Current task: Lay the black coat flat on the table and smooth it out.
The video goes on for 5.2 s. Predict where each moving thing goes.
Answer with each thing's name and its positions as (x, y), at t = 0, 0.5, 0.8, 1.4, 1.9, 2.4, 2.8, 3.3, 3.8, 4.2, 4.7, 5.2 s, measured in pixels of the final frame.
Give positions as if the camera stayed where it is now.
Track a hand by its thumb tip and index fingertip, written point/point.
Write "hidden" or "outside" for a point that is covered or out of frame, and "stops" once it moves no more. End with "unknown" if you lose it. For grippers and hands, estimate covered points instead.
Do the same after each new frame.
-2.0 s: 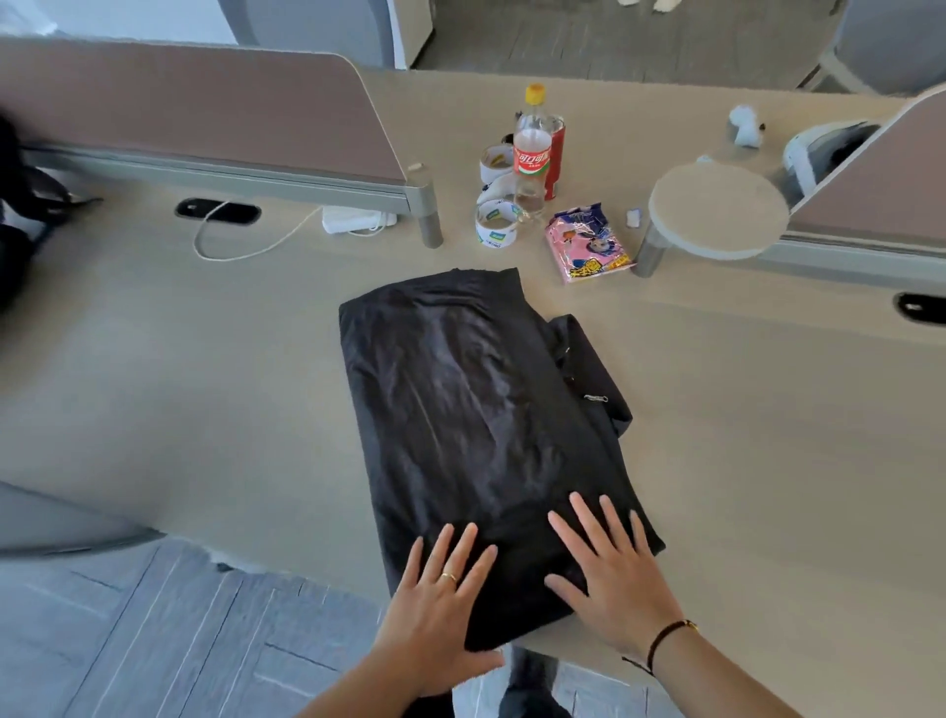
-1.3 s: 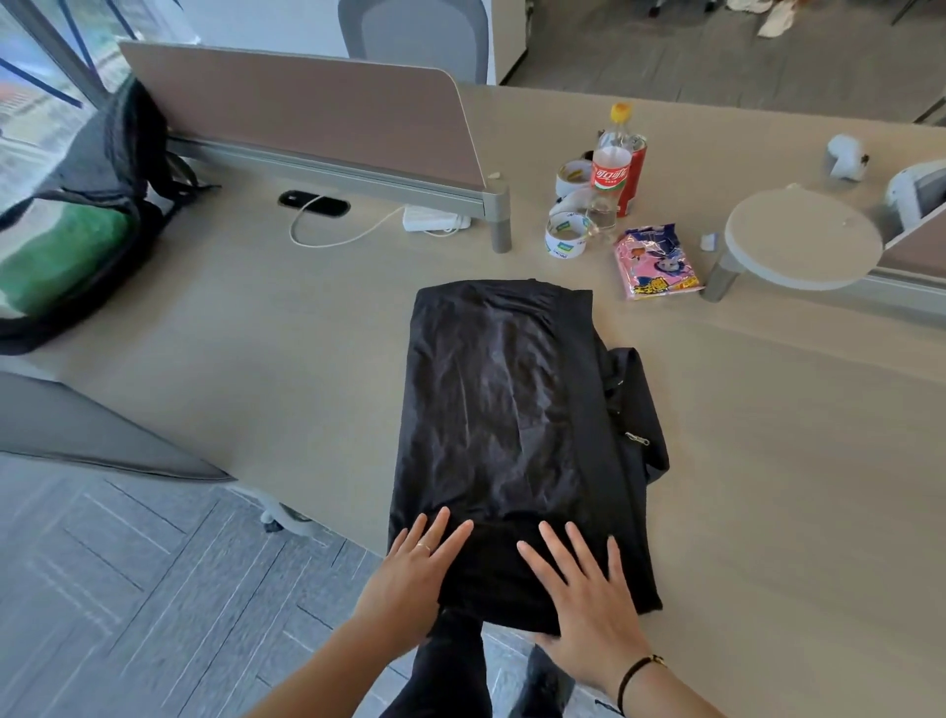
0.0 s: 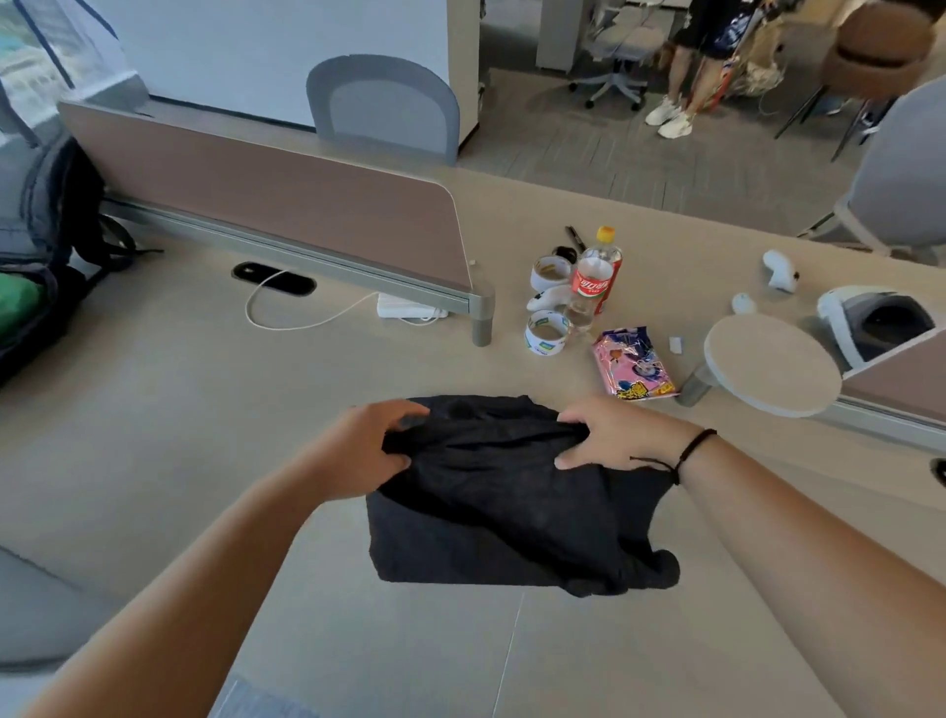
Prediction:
black coat: (510, 500) (491, 492) (492, 497) (498, 499) (498, 496) (493, 495) (494, 494) (527, 514) (530, 531) (524, 531) (524, 528) (518, 587)
left hand: (403, 462)/(428, 414) (461, 456)/(457, 417) (463, 475)/(455, 438) (441, 402)/(437, 404) (445, 381)/(439, 384) (469, 474)/(455, 422) (479, 482)/(478, 401) (479, 505)/(447, 460) (531, 493)/(531, 453) (528, 493)/(517, 445) (482, 525)/(464, 466) (470, 594)/(480, 527)
right hand: (556, 463)/(570, 458) (491, 442)/(506, 410) (492, 446)/(506, 410) (525, 403)/(527, 397) (542, 393)/(542, 400) (492, 453)/(508, 418) (487, 455)/(517, 412) (501, 524)/(542, 489) (522, 528)/(571, 498) (526, 525)/(571, 490) (572, 540)/(597, 510) (588, 600)/(590, 543)

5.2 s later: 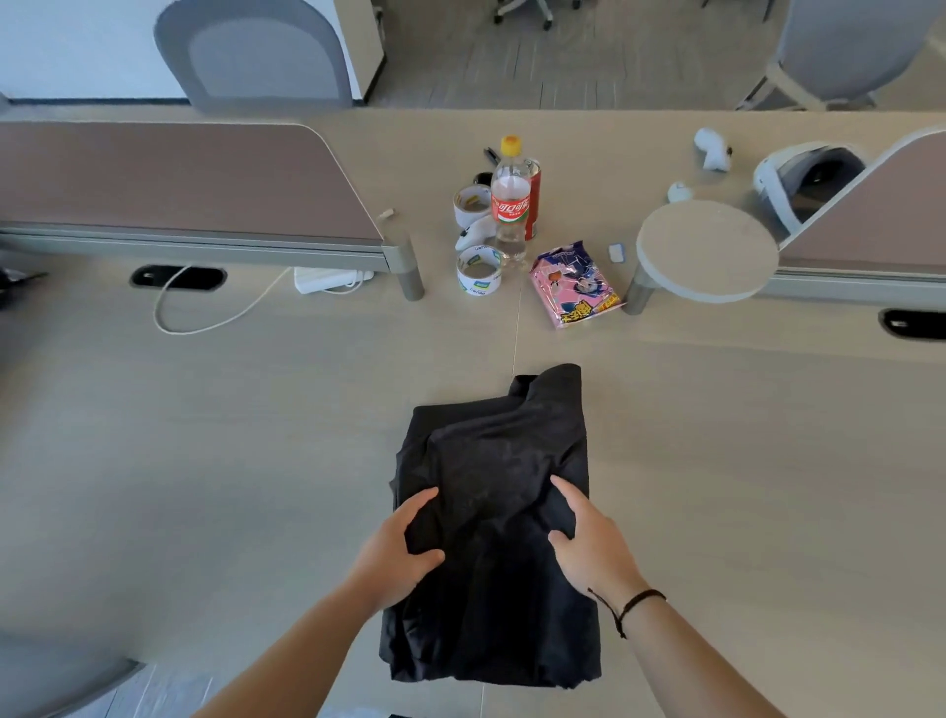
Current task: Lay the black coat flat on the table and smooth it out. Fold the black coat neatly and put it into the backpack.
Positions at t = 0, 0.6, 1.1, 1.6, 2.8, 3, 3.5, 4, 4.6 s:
black coat: (495, 533) outside outside hidden outside outside outside outside outside
left hand: (442, 554)/(440, 486) outside/(381, 648) outside unknown
right hand: (558, 531)/(553, 475) (518, 637)/(487, 565) outside unknown

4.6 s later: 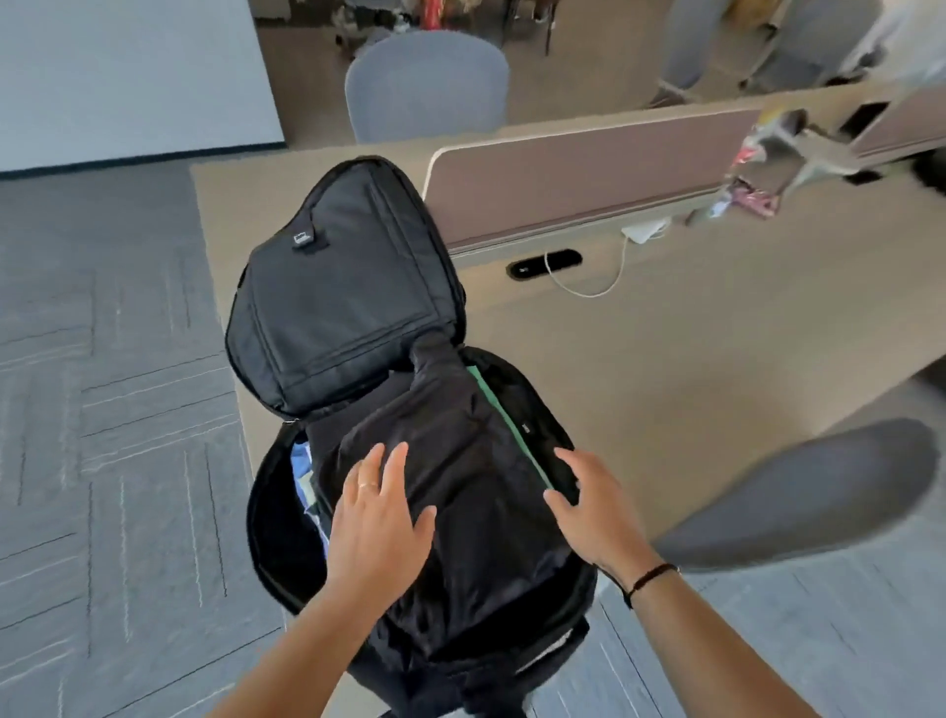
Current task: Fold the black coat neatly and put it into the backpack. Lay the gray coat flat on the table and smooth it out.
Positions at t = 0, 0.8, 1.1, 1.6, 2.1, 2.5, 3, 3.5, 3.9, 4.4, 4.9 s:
left hand: (435, 503)/(396, 440) outside outside outside outside outside outside outside outside outside outside
right hand: (548, 489)/(555, 447) outside outside outside outside outside outside outside outside outside outside

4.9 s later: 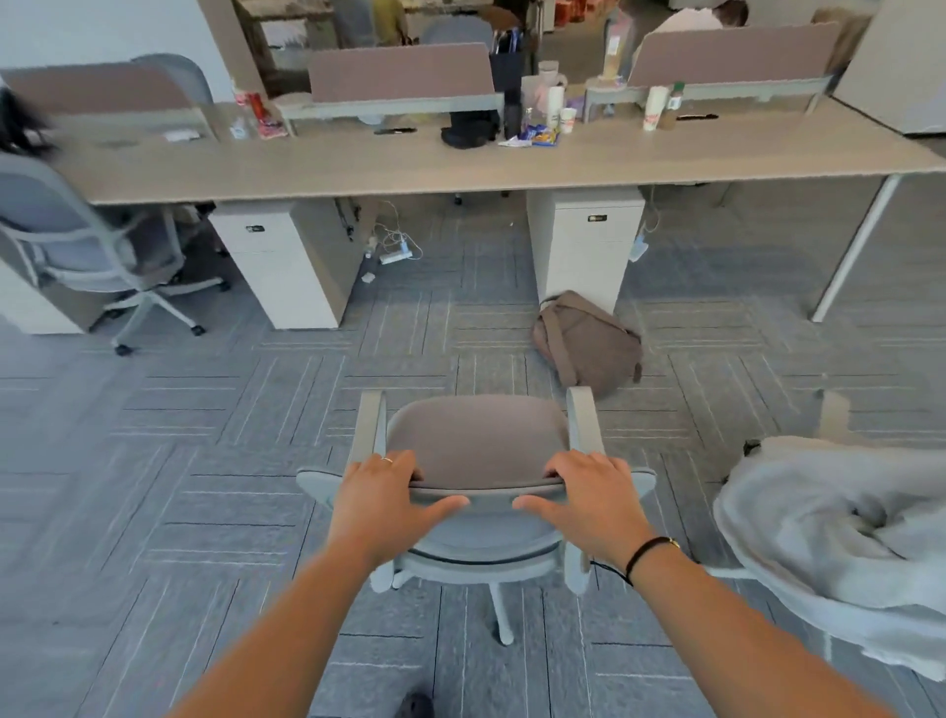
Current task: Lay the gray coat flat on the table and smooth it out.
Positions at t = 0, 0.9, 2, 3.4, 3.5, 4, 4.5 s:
gray mesh office chair: (477, 496) (453, 401) (464, 268) (482, 226) (482, 225) (486, 212) (486, 212)
left hand: (466, 499)/(420, 487) (411, 334)/(380, 338) (452, 164)/(434, 180) (478, 121)/(464, 131) (477, 123)/(466, 127) (529, 137)/(531, 128) (667, 150)/(682, 148)
right hand: (513, 497)/(545, 485) (440, 331)/(482, 341) (473, 165)/(496, 181) (497, 120)/(508, 131) (499, 123)/(509, 125) (542, 151)/(556, 145) (678, 168)/(701, 165)

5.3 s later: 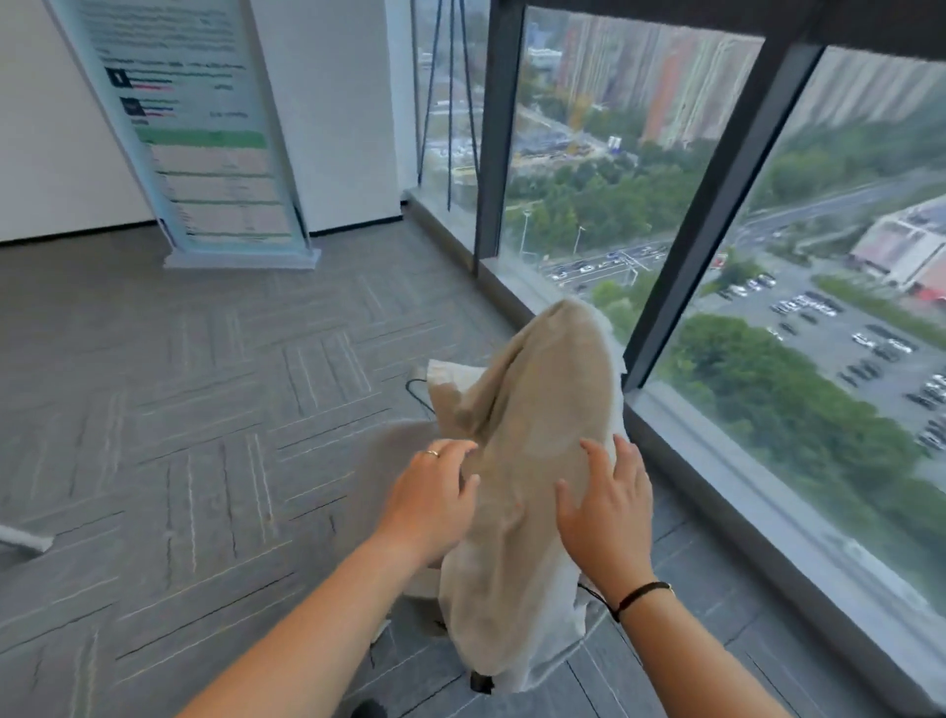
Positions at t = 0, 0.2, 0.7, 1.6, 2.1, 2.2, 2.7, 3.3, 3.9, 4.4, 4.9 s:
light gray coat: (525, 481) (525, 481) (525, 481) (510, 438) (511, 434) (510, 430) (520, 433) (526, 438) (516, 427) stops
left hand: (473, 469)/(474, 440) (493, 411)/(499, 389) (544, 344)/(551, 327) (515, 274)/(524, 272) (509, 263)/(511, 267) (500, 266)/(501, 266) (504, 288)/(517, 275) (517, 275)/(536, 267) (505, 257)/(522, 246) (499, 247)/(518, 233) (514, 244)/(536, 264)
right hand: (559, 491)/(584, 452) (583, 441)/(616, 410) (624, 405)/(639, 370) (577, 307)/(584, 303) (576, 302)/(576, 305) (574, 306)/(570, 308) (543, 345)/(541, 362) (564, 282)/(573, 267) (539, 281)/(541, 259) (562, 263)/(564, 247) (595, 289)/(560, 293)

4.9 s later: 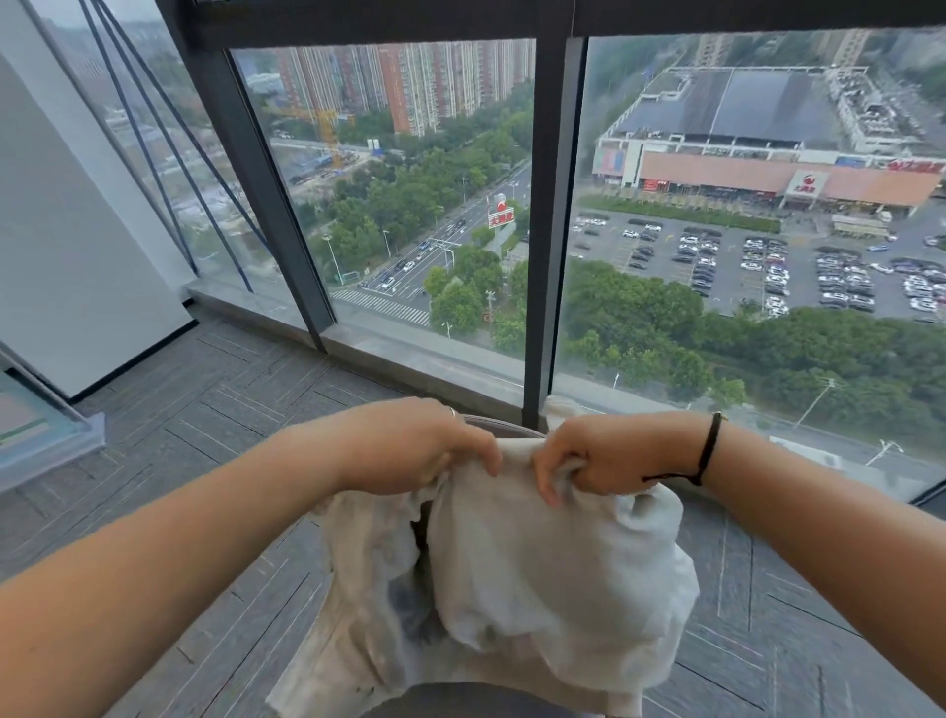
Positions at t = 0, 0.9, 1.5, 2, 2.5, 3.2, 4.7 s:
light gray coat: (495, 570) outside hidden hidden hidden hidden hidden
left hand: (443, 454)/(494, 471) (733, 558)/(867, 580) unknown
right hand: (593, 467)/(557, 506) outside unknown

